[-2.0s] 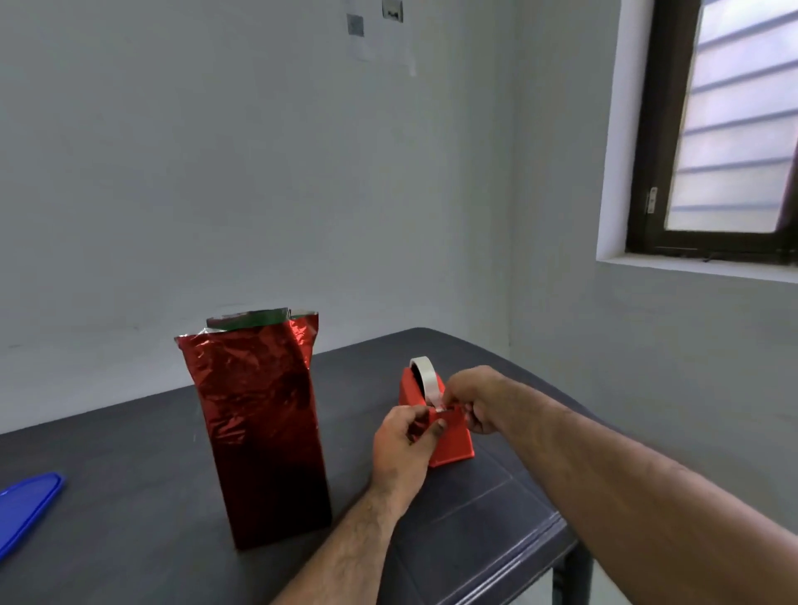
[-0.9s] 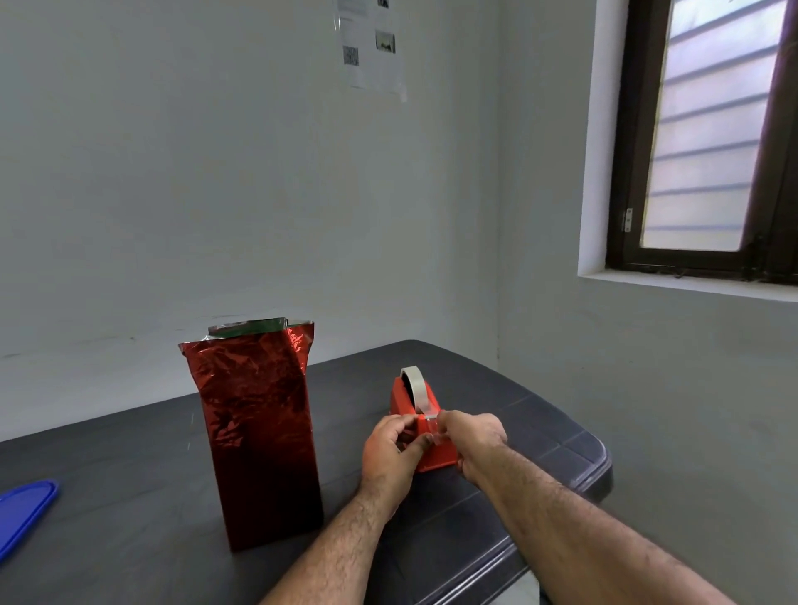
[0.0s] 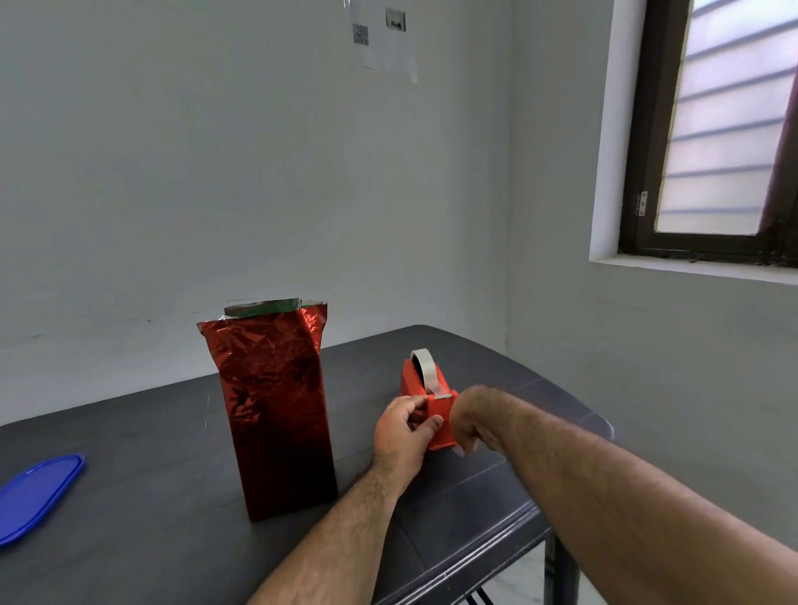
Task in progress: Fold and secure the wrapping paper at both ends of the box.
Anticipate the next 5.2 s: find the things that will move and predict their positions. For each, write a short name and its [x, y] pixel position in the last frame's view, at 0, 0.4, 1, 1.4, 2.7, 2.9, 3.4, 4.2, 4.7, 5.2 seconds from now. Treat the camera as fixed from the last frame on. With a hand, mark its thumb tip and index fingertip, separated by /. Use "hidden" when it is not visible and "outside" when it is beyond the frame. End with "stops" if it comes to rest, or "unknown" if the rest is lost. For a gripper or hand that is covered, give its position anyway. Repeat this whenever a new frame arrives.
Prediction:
box wrapped in red foil paper: [277, 410] [277, 410] [277, 410] [277, 410] [271, 419] [266, 422] [266, 420] [270, 427] stops
piece of clear tape: [459, 450] [426, 340] [329, 284] [148, 264] [252, 278] [241, 263] [275, 263] hidden hidden hidden
left hand: [440, 417]/[431, 397] [408, 382]/[415, 381] [327, 294]/[335, 301] [144, 287]/[151, 284] [251, 379]/[245, 271] [251, 378]/[238, 260] [264, 340]/[271, 276] [266, 331]/[265, 335] [263, 359]/[246, 348] [263, 361]/[241, 338]
right hand: [444, 420]/[460, 403] [433, 358]/[448, 346] [334, 286]/[340, 280] [347, 272]/[342, 284] [289, 340]/[275, 334] [280, 349]/[262, 334] [274, 352]/[285, 343] [261, 385]/[279, 340] stops

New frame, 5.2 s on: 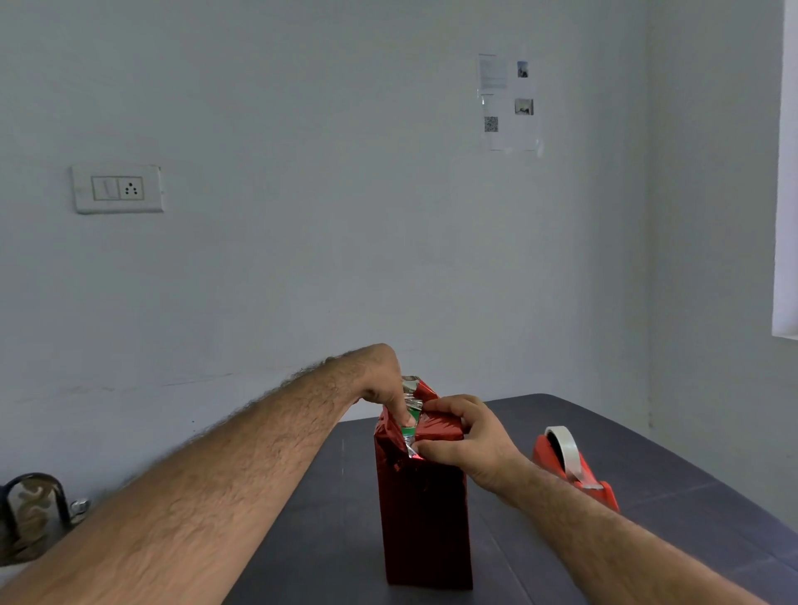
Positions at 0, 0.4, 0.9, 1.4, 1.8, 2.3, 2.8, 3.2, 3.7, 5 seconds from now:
box wrapped in red foil paper: [424, 494] [424, 498] [430, 473] [430, 473] [430, 473] [430, 473] [430, 473] [430, 473] [430, 473] [421, 493]
piece of clear tape: hidden hidden hidden hidden hidden [602, 513] [600, 518] [623, 545] hidden [388, 362]
left hand: [413, 425]/[393, 399] [404, 422]/[429, 416] [410, 363]/[447, 363] [562, 467]/[557, 462] [587, 505]/[576, 495] [597, 513]/[578, 499] [593, 518]/[578, 501] [591, 519]/[576, 502] [543, 366]/[551, 386] [416, 418]/[388, 358]
right hand: [416, 448]/[425, 406] [416, 450]/[426, 410] [434, 404]/[440, 376] [584, 469]/[591, 479] [593, 482]/[590, 480] [607, 514]/[607, 510] [597, 515]/[608, 510] [614, 528]/[617, 518] [539, 372]/[554, 376] [422, 431]/[423, 410]

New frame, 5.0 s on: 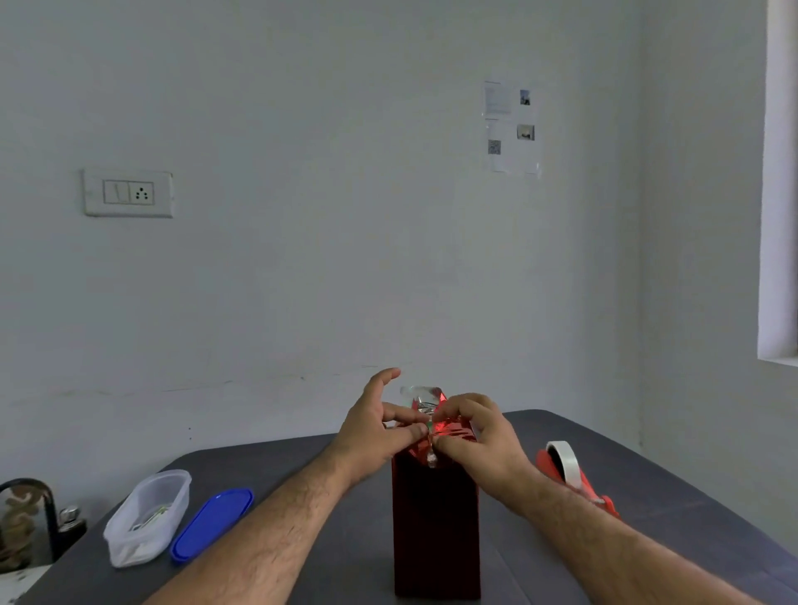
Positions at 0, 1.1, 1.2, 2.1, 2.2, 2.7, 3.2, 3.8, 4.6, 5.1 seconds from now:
piece of clear tape: [401, 373] [380, 335] [385, 345] hidden hidden hidden hidden hidden hidden hidden
left hand: [429, 428]/[400, 369] [401, 414]/[382, 335] [401, 420]/[391, 341] [414, 420]/[413, 429] [421, 420]/[416, 428] [430, 419]/[431, 422] [420, 435]/[405, 430] [425, 437]/[435, 423] [383, 431]/[402, 435] [410, 454]/[406, 438]
right hand: [434, 442]/[436, 421] [419, 447]/[420, 402] [419, 449]/[423, 391] [418, 454]/[418, 418] [418, 453]/[420, 417] [419, 454]/[420, 422] [417, 456]/[420, 424] [418, 454]/[417, 421] [417, 454]/[421, 397] [437, 469]/[431, 407]

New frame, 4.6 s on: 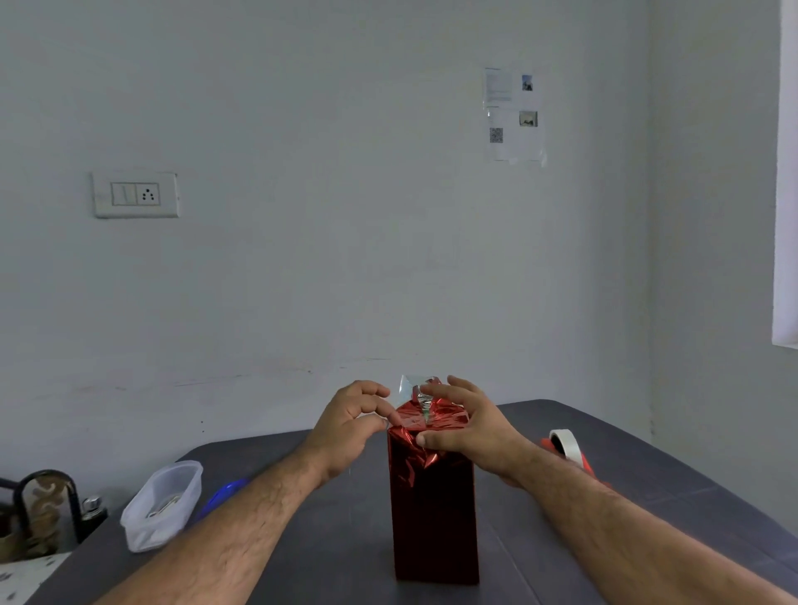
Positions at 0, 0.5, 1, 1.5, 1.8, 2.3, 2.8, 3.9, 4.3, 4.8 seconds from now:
box wrapped in red foil paper: [433, 489] [429, 498] [424, 490] [427, 483] [422, 501] [420, 465] [421, 495] [439, 479] stops
left hand: [382, 421]/[400, 424] [408, 443]/[404, 427] [413, 423]/[412, 424] [409, 392]/[389, 379] [427, 488]/[404, 444] [418, 493]/[396, 460] [412, 500]/[388, 432] [512, 405]/[501, 402] [588, 484]/[571, 480] [587, 500]/[582, 489]
right hand: [414, 442]/[419, 387] [432, 456]/[428, 397] [431, 416]/[439, 427] [434, 404]/[439, 398] [437, 505]/[440, 468] [445, 493]/[449, 471] [447, 511]/[443, 467] [577, 464]/[568, 464] [599, 485]/[604, 481] [606, 480]/[603, 470]

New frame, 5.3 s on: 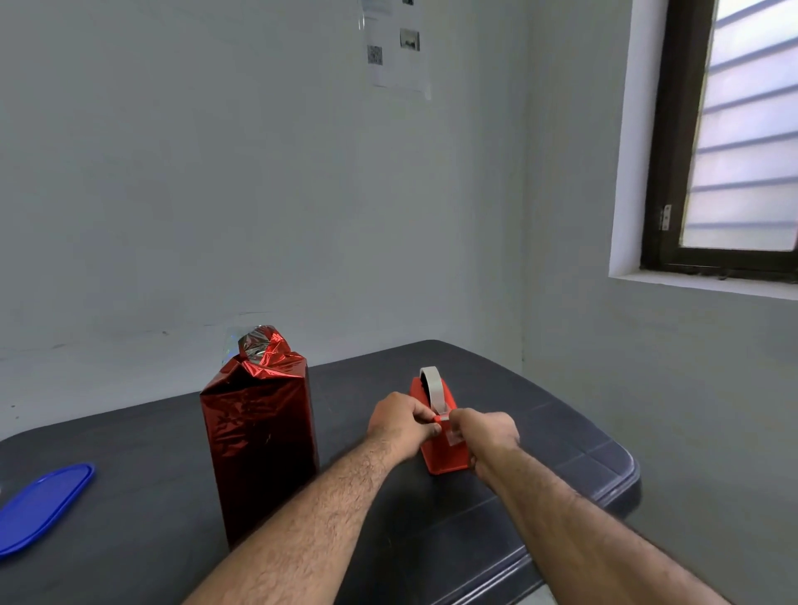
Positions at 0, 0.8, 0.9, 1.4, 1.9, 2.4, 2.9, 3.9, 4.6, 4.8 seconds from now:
box wrapped in red foil paper: [259, 437] [259, 437] [259, 437] [227, 469] [229, 456] [235, 458] [245, 456] [240, 460] stops
piece of clear tape: [454, 437] [400, 312] [370, 278] [196, 334] [154, 300] [132, 307] [150, 310] hidden hidden hidden
left hand: [440, 430]/[437, 419] [405, 322]/[408, 327] [376, 301]/[382, 310] [209, 363]/[205, 344] [231, 394]/[161, 304] [226, 399]/[148, 307] [202, 366]/[173, 313] [223, 389]/[219, 378] [222, 391]/[189, 395] [232, 370]/[208, 382]
right hand: [447, 421]/[456, 429] [404, 315]/[413, 311] [379, 289]/[387, 296] [235, 396]/[243, 361] [254, 347]/[252, 347] [258, 374]/[266, 368] [261, 375]/[278, 351] [260, 379]/[284, 357] stops

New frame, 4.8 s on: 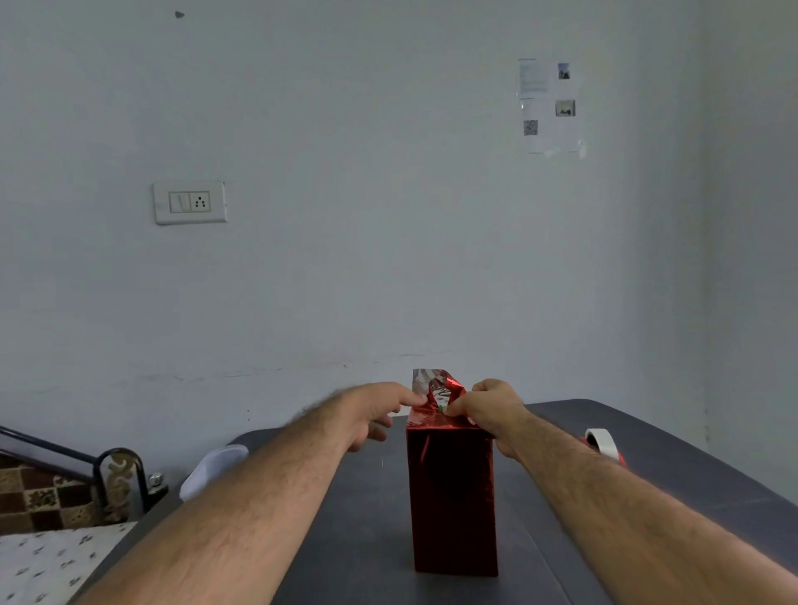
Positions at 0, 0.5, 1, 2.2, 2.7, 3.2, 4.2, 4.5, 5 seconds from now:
box wrapped in red foil paper: [453, 486] [451, 485] [475, 474] [475, 474] [475, 474] [475, 474] [452, 486] [452, 498] [446, 501]
piece of clear tape: hidden hidden hidden [638, 497] [652, 532] [599, 398] [464, 403] [424, 405] [434, 397]
left hand: [429, 405]/[404, 412] [421, 376]/[411, 375] [543, 403]/[547, 400] [630, 516]/[616, 502] [631, 513]/[614, 495] [594, 393]/[598, 408] [426, 407]/[430, 424] [418, 401]/[426, 419] [430, 398]/[427, 409]
right hand: [448, 416]/[464, 403] [450, 408]/[467, 398] [571, 425]/[563, 419] [638, 490]/[640, 490] [643, 519]/[646, 520] [587, 388]/[602, 392] [457, 420]/[467, 411] [459, 424]/[468, 423] [456, 427]/[469, 431]

